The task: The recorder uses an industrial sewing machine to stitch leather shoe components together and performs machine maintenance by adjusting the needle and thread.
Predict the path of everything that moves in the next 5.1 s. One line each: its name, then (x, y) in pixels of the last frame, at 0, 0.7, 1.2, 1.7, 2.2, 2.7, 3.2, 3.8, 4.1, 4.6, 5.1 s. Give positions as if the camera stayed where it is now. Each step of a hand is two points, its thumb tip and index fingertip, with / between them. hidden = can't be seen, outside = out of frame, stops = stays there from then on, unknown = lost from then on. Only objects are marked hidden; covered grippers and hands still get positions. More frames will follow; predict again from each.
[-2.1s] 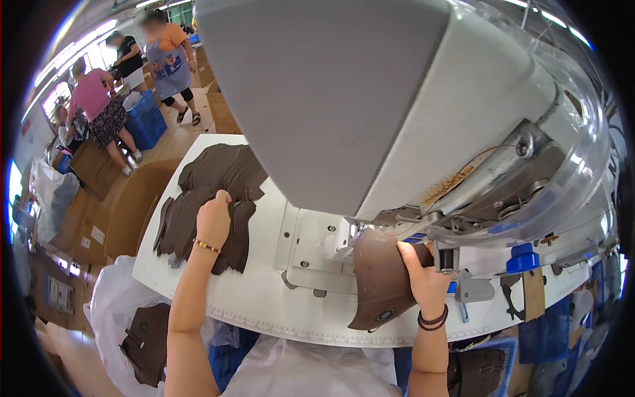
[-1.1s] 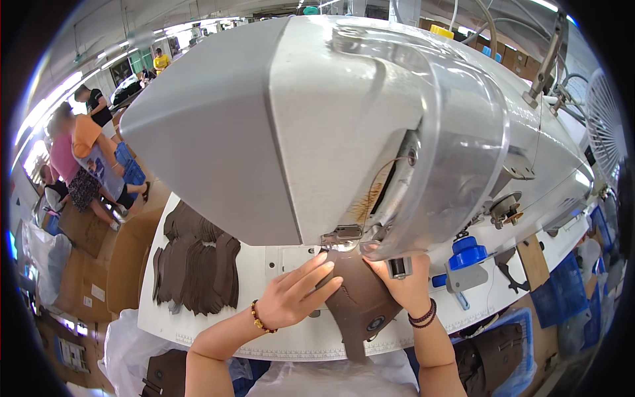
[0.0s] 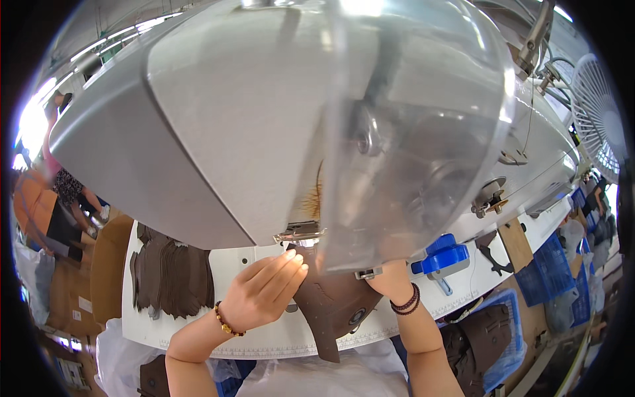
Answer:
brown leather shoe upper with round badge: (349, 295) (354, 274) (355, 273) (356, 270) (348, 252) (369, 271) (366, 268) (368, 275) (369, 282) (347, 294) (346, 298)
curved brown leather strip: (313, 306) (328, 295) (330, 295) (330, 292) (323, 263) (329, 292) (340, 284) (332, 288) (323, 291) (300, 286) (299, 291)
left hand: (289, 280)/(302, 268) (296, 275)/(304, 258) (295, 276)/(305, 257) (295, 274)/(306, 257) (295, 266)/(296, 251) (295, 291)/(308, 275) (308, 287)/(309, 288) (299, 275)/(309, 265) (294, 273)/(305, 264) (294, 274)/(300, 254) (295, 285)/(300, 277)
right hand: (348, 254)/(358, 238) (356, 238)/(357, 224) (357, 227)/(355, 216) (350, 221)/(356, 212) (351, 296)/(356, 266) (358, 311)/(350, 297) (367, 305)/(351, 295) (356, 310)/(345, 295) (345, 318)/(335, 296) (331, 334)/(334, 301) (372, 266)/(368, 239)

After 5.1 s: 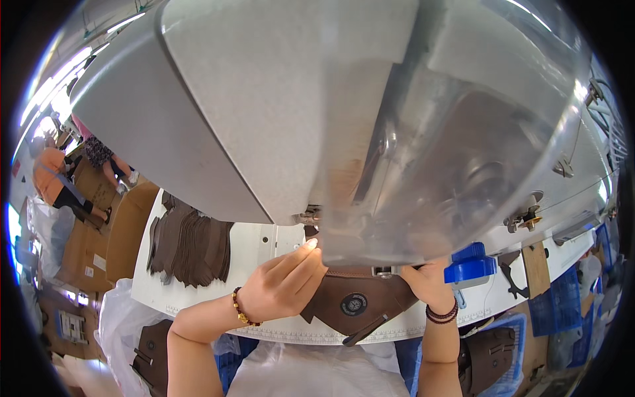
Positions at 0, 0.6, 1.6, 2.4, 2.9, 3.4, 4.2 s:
brown leather shoe upper with round badge: (359, 293) (360, 291) (364, 277) (364, 265) (353, 257) (356, 249) (355, 247)
curved brown leather strip: (314, 278) (315, 274) (314, 261) (316, 246) (316, 242) hidden hidden
left hand: (310, 271)/(317, 264) (310, 265)/(319, 258) (301, 264)/(313, 254) (305, 256)/(318, 243) (304, 261)/(311, 252) (304, 266)/(312, 260) (310, 266)/(312, 260)
right hand: (391, 265)/(392, 236) (393, 255)/(394, 235) (396, 237)/(398, 221) (402, 224)/(400, 207) (355, 292)/(360, 262) (348, 291)/(341, 281) (349, 294)/(341, 283)

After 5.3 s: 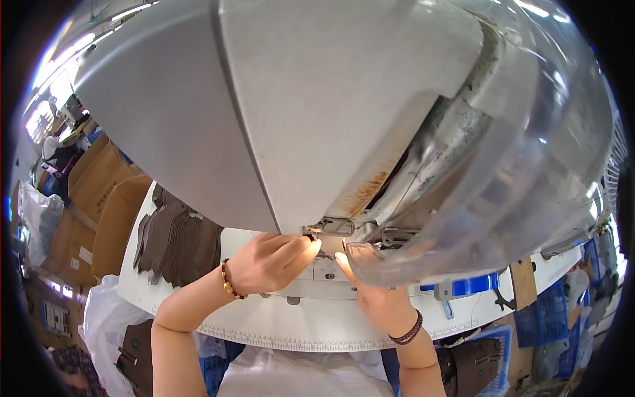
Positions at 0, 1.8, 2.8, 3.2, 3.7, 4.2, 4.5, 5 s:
brown leather shoe upper with round badge: (352, 246) (213, 297) (139, 355) stops
brown leather shoe upper with zipper: hidden hidden hidden hidden (428, 372) (465, 367) (409, 368) (378, 373)
left hand: (301, 258)/(312, 247) (148, 285)/(154, 293) (118, 304)/(109, 297) (186, 241)/(186, 230) (211, 216)/(206, 210) (291, 299)/(290, 298) (330, 383)/(317, 365) (302, 359)/(294, 359)
right hand: (364, 286)/(343, 265) (368, 386)/(368, 378) (418, 327)/(418, 320) (491, 338)/(491, 339) (413, 376)/(420, 379) (492, 374)/(486, 380) (344, 374)/(365, 367) (312, 385)/(317, 369)

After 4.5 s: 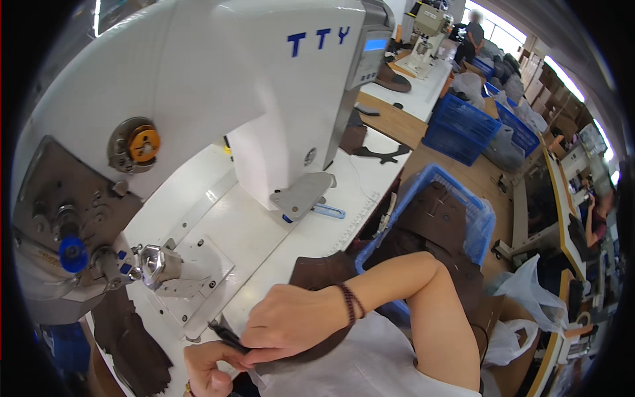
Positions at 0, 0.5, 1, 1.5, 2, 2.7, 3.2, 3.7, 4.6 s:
brown leather shoe upper with zipper: (313, 303) (286, 331) (231, 348) (221, 342) (235, 375) (216, 323) (221, 271) (210, 308) (222, 302)
left hand: (228, 375)/(246, 362) (219, 368)/(227, 371) (205, 368)/(202, 380) (194, 322)/(191, 319) (189, 332)/(203, 346) (186, 297)/(190, 310) (193, 260)/(188, 271) (170, 276)/(184, 304) (127, 269)/(126, 272)
right hand: (253, 356)/(265, 337) (236, 383)/(233, 368) (235, 341)/(219, 328) (217, 330)/(194, 335) (226, 336)/(216, 337) (214, 320)/(196, 281) (212, 274)/(202, 269) (205, 278)/(177, 278) (214, 265)/(182, 264)

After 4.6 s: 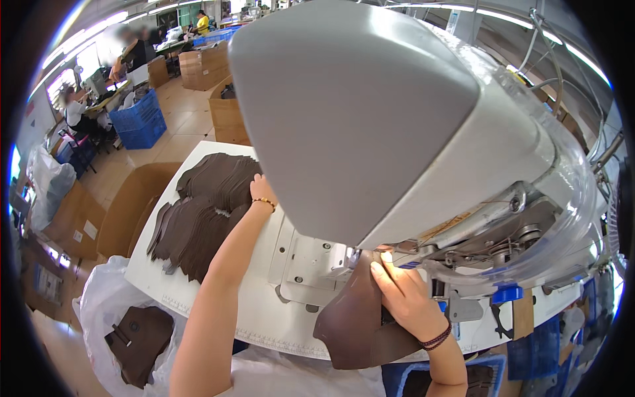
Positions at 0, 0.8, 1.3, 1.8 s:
curved brown leather strip: (248, 191) (256, 284) (321, 312) (329, 305)
left hand: (277, 178)/(272, 177) (308, 258)/(300, 246) (333, 281)/(348, 274) (335, 281)/(351, 273)
right hand: (388, 292)/(378, 270) (384, 298)/(365, 279) (382, 301)/(368, 277) (377, 298)/(364, 273)

